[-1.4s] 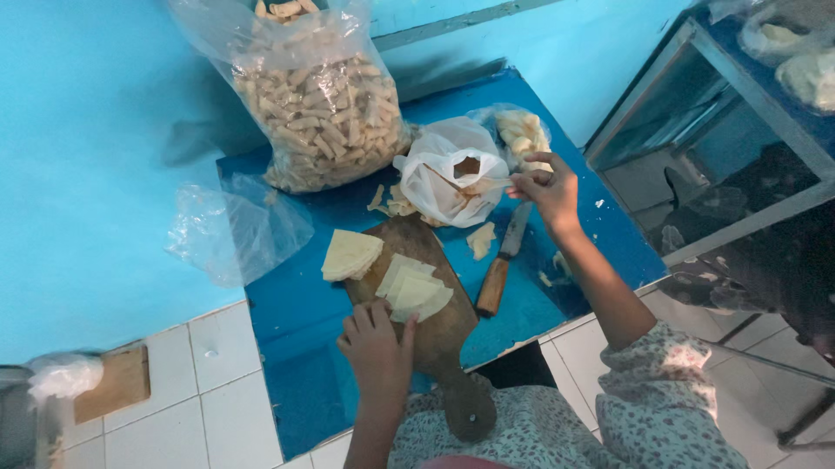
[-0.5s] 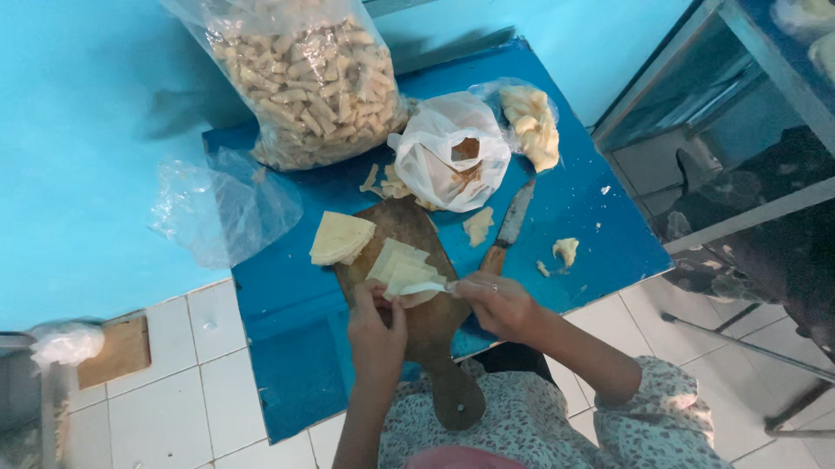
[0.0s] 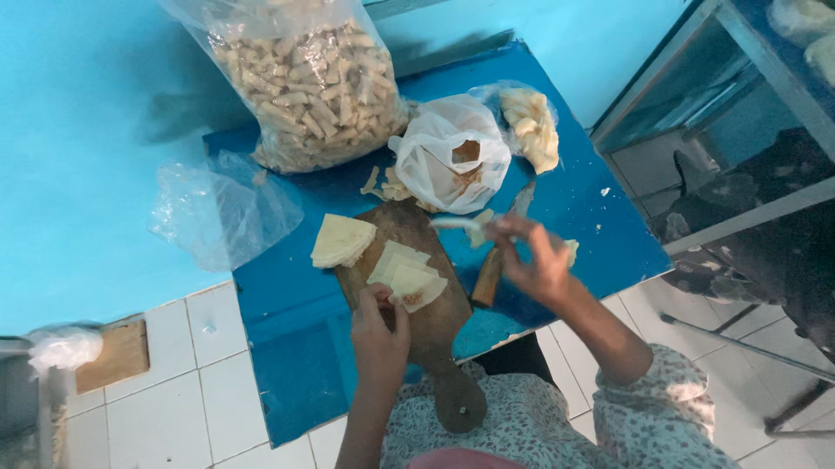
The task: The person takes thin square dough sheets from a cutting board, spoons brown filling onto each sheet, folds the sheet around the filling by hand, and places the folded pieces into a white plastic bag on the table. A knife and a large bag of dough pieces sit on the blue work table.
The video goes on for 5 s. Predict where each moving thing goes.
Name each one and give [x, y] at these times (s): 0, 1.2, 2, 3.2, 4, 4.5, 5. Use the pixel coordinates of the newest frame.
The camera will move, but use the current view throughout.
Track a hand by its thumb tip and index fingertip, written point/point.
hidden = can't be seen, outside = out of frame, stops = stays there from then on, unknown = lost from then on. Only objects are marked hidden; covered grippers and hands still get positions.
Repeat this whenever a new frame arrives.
white plastic spoon: [459, 225] [449, 254] [451, 253] hidden hidden hidden hidden
left hand: [400, 301]/[387, 294] [402, 303]/[388, 293] [401, 305]/[386, 294] [411, 306]/[405, 287] [413, 305]/[409, 291] [406, 318]/[412, 295] [409, 304]/[402, 296]
right hand: [495, 233]/[503, 221] [484, 242]/[494, 215] [488, 263]/[500, 257] [445, 284]/[444, 244] [429, 309]/[426, 282] [434, 314]/[425, 264] [426, 306]/[407, 286]

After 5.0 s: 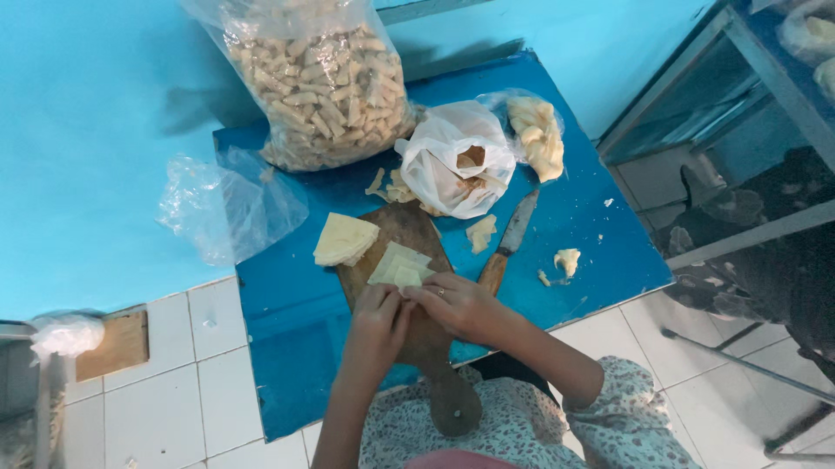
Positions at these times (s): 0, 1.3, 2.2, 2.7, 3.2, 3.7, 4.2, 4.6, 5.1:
thin pale dough sheet: [407, 284] [404, 284] [402, 274] [399, 271] [402, 269] [407, 268] [396, 251] [393, 245] hidden
left hand: [408, 306]/[402, 298] [407, 309]/[405, 296] [396, 294]/[401, 287] [399, 295]/[398, 286] [399, 293]/[398, 284] [399, 284]/[397, 277] [392, 274]/[373, 250] [392, 273]/[360, 247] [392, 275]/[365, 252]
right hand: [425, 309]/[407, 288] [424, 302]/[411, 282] [416, 290]/[395, 268] [416, 289]/[398, 265] [416, 289]/[396, 266] [433, 296]/[410, 276] [407, 259]/[402, 226] [402, 254]/[398, 199] [431, 58]/[440, 19]

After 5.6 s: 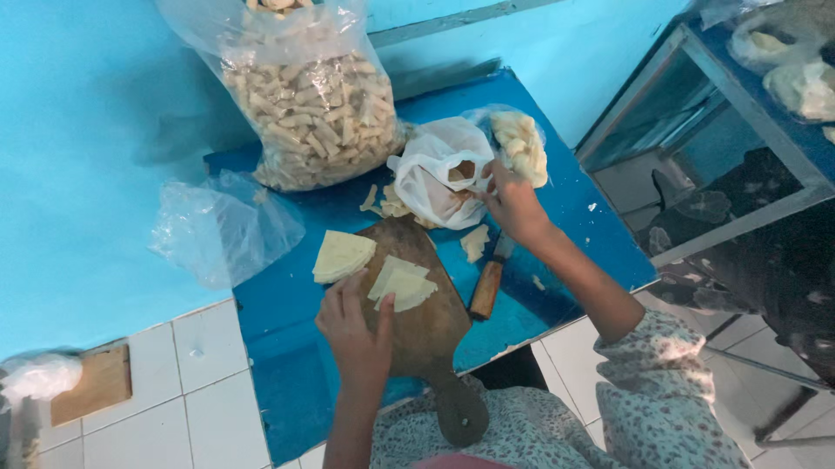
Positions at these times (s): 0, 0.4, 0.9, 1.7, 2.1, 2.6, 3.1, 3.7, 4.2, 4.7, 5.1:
white plastic spoon: [475, 188] [455, 170] [482, 182] [432, 282] [421, 289] [437, 263] [462, 182] [473, 191] [427, 285] [425, 296] [443, 257]
left hand: [392, 297]/[362, 272] [390, 295]/[367, 277] [388, 306]/[361, 292] [387, 309]/[372, 301] [387, 307]/[371, 298] [388, 309]/[373, 294] stops
right hand: [479, 197]/[486, 174] [468, 175]/[469, 160] [500, 175]/[513, 157] [471, 264]/[478, 244] [462, 303]/[455, 299] [477, 281]/[476, 279] [473, 187]/[477, 172] [514, 187]/[530, 169] [463, 304]/[458, 297] [456, 335]/[454, 325] [480, 276]/[485, 275]

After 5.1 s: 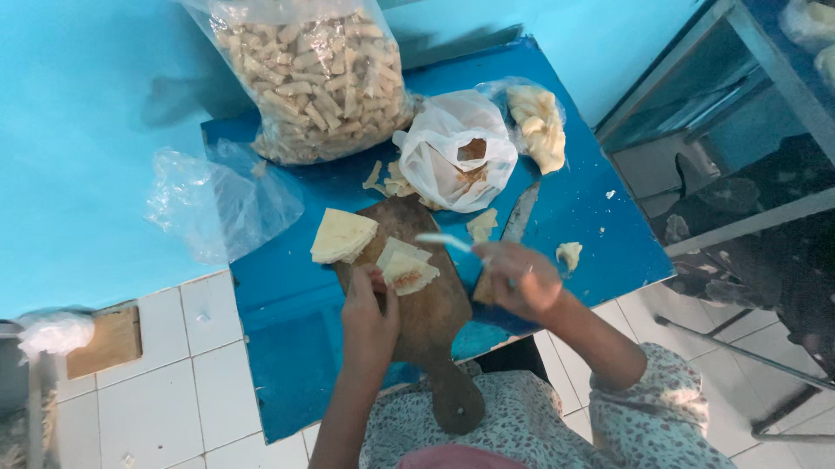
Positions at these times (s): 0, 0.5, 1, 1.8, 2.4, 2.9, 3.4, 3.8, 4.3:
white plastic spoon: [446, 241] [478, 186] stops
thin pale dough sheet: [410, 275] [414, 272] [411, 273] [410, 263] [404, 256] stops
left hand: [392, 287]/[378, 271] [399, 285]/[391, 275] [405, 288]/[397, 274] [409, 289]/[408, 276] [402, 293]/[407, 277] [403, 287]/[405, 276] [400, 274]/[397, 268] stops
right hand: [485, 261]/[490, 261] [468, 234]/[476, 206] [431, 276]/[435, 246] [424, 292]/[424, 260] [420, 285]/[407, 253] [415, 275]/[403, 251] [413, 283]/[403, 264] [414, 276]/[401, 248] [416, 272]/[397, 242]

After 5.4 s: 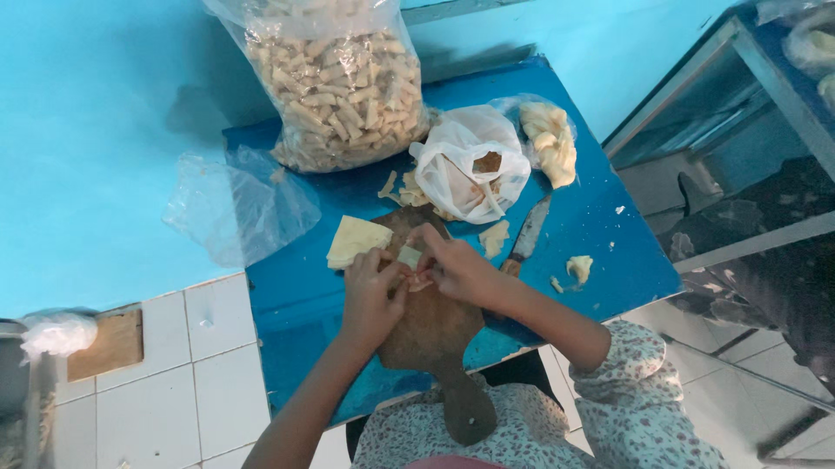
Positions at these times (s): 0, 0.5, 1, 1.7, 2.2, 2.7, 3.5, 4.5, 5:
white plastic spoon: [492, 198] [492, 198] [492, 198] [492, 198] hidden hidden [486, 159] [481, 208] [429, 272]
thin pale dough sheet: [410, 262] [408, 261] [407, 259] [394, 238] [414, 126] hidden hidden hidden hidden
left hand: [405, 285]/[406, 274] [408, 286]/[402, 274] [403, 280]/[401, 272] [391, 266]/[383, 246] [400, 263]/[389, 242] [402, 275]/[392, 257] [397, 283]/[388, 263] stops
right hand: [429, 275]/[413, 239] [431, 287]/[406, 257] [418, 272]/[406, 251] [415, 249]/[400, 226] [422, 139]/[450, 86] [479, 111]/[484, 83] [500, 174]/[498, 153] [519, 204]/[532, 184] [469, 294]/[459, 286]

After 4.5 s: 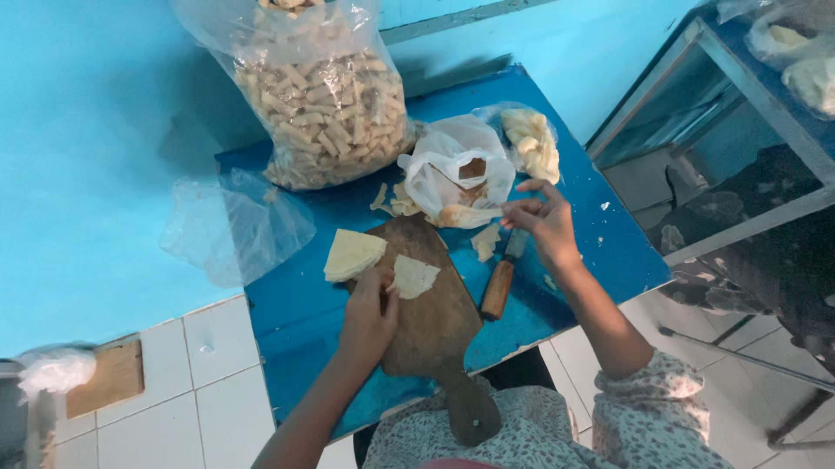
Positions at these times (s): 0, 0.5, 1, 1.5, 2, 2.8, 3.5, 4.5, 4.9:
white plastic spoon: [472, 214] [426, 280] [471, 224] [477, 182] [492, 178] [430, 280] [486, 174] [496, 196] [496, 196]
left hand: [396, 292]/[389, 278] [393, 291]/[387, 274] [395, 292]/[387, 277] [397, 293]/[390, 277] [397, 293]/[389, 276] [395, 295]/[387, 274] [402, 296]/[395, 279] [411, 295]/[408, 271] [413, 296]/[414, 284]
right hand: [510, 207]/[520, 187] [466, 298]/[456, 291] [502, 238]/[510, 229] [499, 199]/[492, 184] [523, 171]/[537, 155] [472, 290]/[468, 288] [508, 197]/[508, 175] [428, 291]/[416, 270] [429, 300]/[420, 270]

